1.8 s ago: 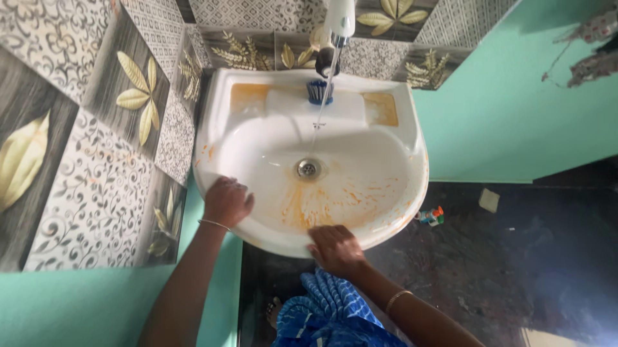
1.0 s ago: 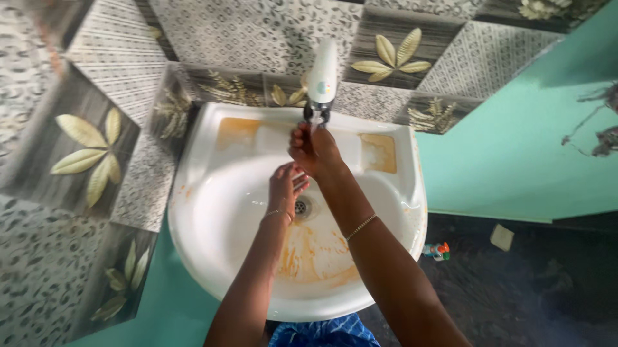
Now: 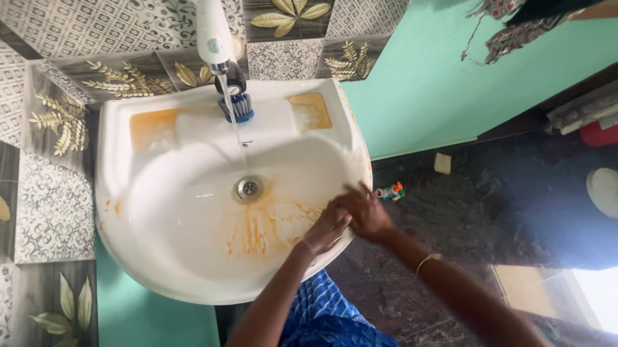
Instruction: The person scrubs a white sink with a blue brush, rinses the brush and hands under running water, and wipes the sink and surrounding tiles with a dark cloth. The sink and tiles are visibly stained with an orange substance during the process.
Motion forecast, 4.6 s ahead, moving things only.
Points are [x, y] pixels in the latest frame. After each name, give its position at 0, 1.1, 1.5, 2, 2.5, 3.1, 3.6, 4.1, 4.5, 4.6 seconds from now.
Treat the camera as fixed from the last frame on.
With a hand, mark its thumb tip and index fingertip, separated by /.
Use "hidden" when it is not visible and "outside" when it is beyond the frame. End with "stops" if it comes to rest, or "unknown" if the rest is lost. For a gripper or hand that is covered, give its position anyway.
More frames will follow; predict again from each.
left hand: [345, 209]/[342, 200] [282, 245]/[273, 232] [239, 238]/[216, 218] [330, 219]/[323, 212] [231, 236]/[209, 219] [242, 231]/[224, 219] [175, 220]/[138, 197] [271, 201]/[258, 199] [226, 168]/[211, 156] [208, 166]/[193, 155]
right hand: [344, 211]/[337, 202] [240, 126]/[232, 129] [222, 110]/[218, 115] [245, 109]/[236, 116] [215, 167]/[213, 176] [210, 78]/[209, 78] [197, 110]/[192, 114] [205, 95]/[203, 98] [199, 85]/[196, 90] [183, 105]/[185, 106]

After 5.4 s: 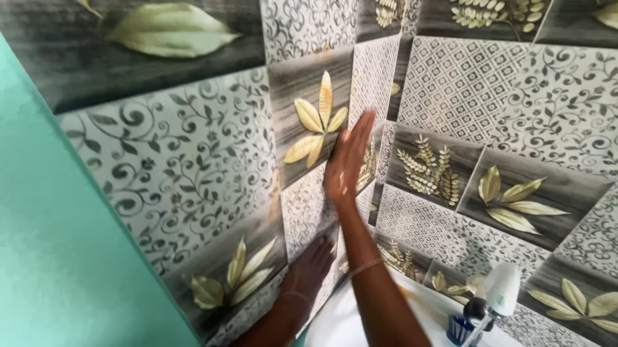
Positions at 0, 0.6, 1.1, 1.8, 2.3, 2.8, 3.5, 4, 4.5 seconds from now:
black tap knob: [477, 312] [477, 312] [477, 312] [477, 312] [477, 312] [477, 312] [477, 312] [471, 288] [470, 293]
left hand: [314, 272]/[329, 248] [322, 261]/[335, 234] [303, 243]/[315, 217] [299, 321]/[300, 262] [373, 328]/[370, 321] [415, 321]/[429, 336] [435, 323]/[440, 332] [441, 309]/[453, 327] [447, 320]/[452, 329]
right hand: [341, 131]/[367, 106] [331, 201]/[355, 182] [328, 187]/[351, 167] [327, 213]/[347, 190] [436, 331]/[421, 317] [447, 320]/[440, 327] [458, 320]/[460, 317] [447, 298]/[475, 288] [448, 292]/[472, 292]

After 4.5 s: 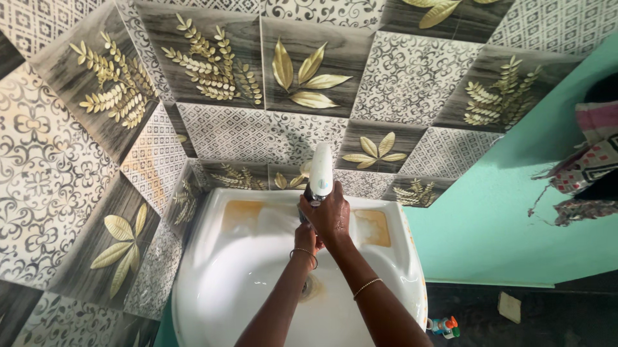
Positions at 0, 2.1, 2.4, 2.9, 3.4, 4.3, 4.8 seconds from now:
dark cloth: [604, 89] hidden [503, 314] outside outside [408, 264] [403, 259]
left hand: [315, 214]/[322, 217] [560, 310]/[545, 278] [485, 327]/[474, 306] outside outside [429, 277]/[406, 247] [425, 269]/[398, 235]

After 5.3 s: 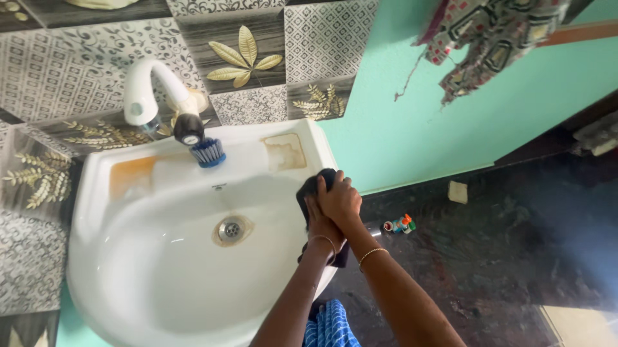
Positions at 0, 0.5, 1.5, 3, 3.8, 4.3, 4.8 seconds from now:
dark cloth: [321, 212] [307, 272] [66, 346] [68, 272] [270, 296] [268, 195] [249, 168]
left hand: [349, 228]/[339, 197] [323, 279]/[309, 248] outside/[4, 346] [81, 286]/[49, 266] [275, 310]/[258, 286] [225, 173]/[220, 161] [258, 161]/[246, 138]
right hand: [320, 179]/[339, 179] [324, 235]/[346, 236] [110, 316]/[133, 305] [91, 328]/[99, 281] [283, 318]/[284, 285] [306, 156]/[325, 142] [262, 134]/[289, 117]

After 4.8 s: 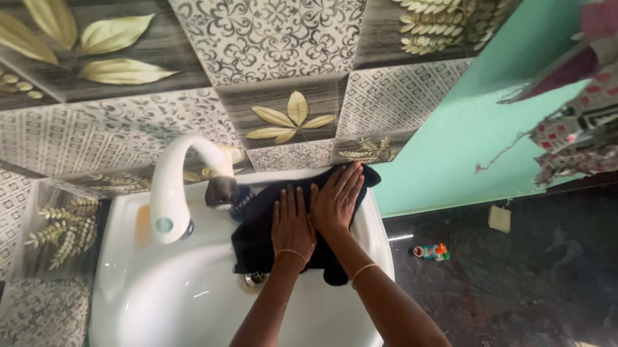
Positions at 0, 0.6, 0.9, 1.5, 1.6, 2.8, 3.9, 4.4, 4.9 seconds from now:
dark cloth: [299, 222] [297, 218] [298, 215] [311, 226] [308, 222] [329, 233] [335, 227] [338, 224] [344, 243]
left hand: [309, 213]/[297, 187] [310, 212]/[300, 186] [310, 211]/[301, 187] [321, 223]/[319, 197] [321, 217]/[316, 192] [351, 226]/[346, 195] [346, 212]/[342, 184] [348, 205]/[344, 178] [361, 248]/[361, 225]
right hand: [314, 182]/[344, 164] [312, 193]/[317, 169] [308, 198]/[300, 174] [322, 222]/[334, 197] [318, 211]/[328, 188] [357, 208]/[373, 186] [347, 184]/[360, 173] [351, 192]/[377, 172] [371, 237]/[395, 218]

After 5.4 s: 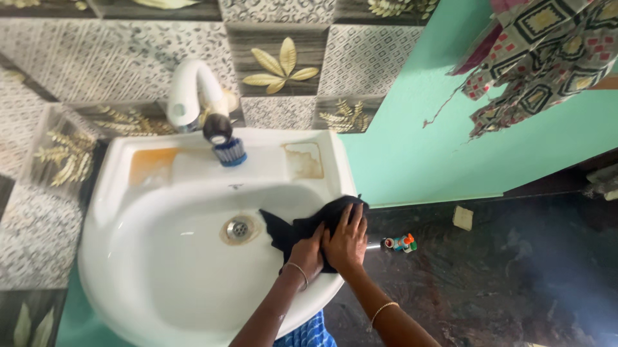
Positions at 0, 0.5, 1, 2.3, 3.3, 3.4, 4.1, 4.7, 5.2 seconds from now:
dark cloth: [314, 234] [292, 275] [170, 312] [100, 255] hidden hidden hidden hidden hidden
left hand: [317, 249]/[323, 221] [289, 289]/[287, 282] [173, 321]/[169, 305] [85, 262]/[65, 233] unknown
right hand: [327, 229]/[353, 204] [297, 272]/[309, 253] [171, 346]/[190, 314] [107, 273]/[120, 250] unknown

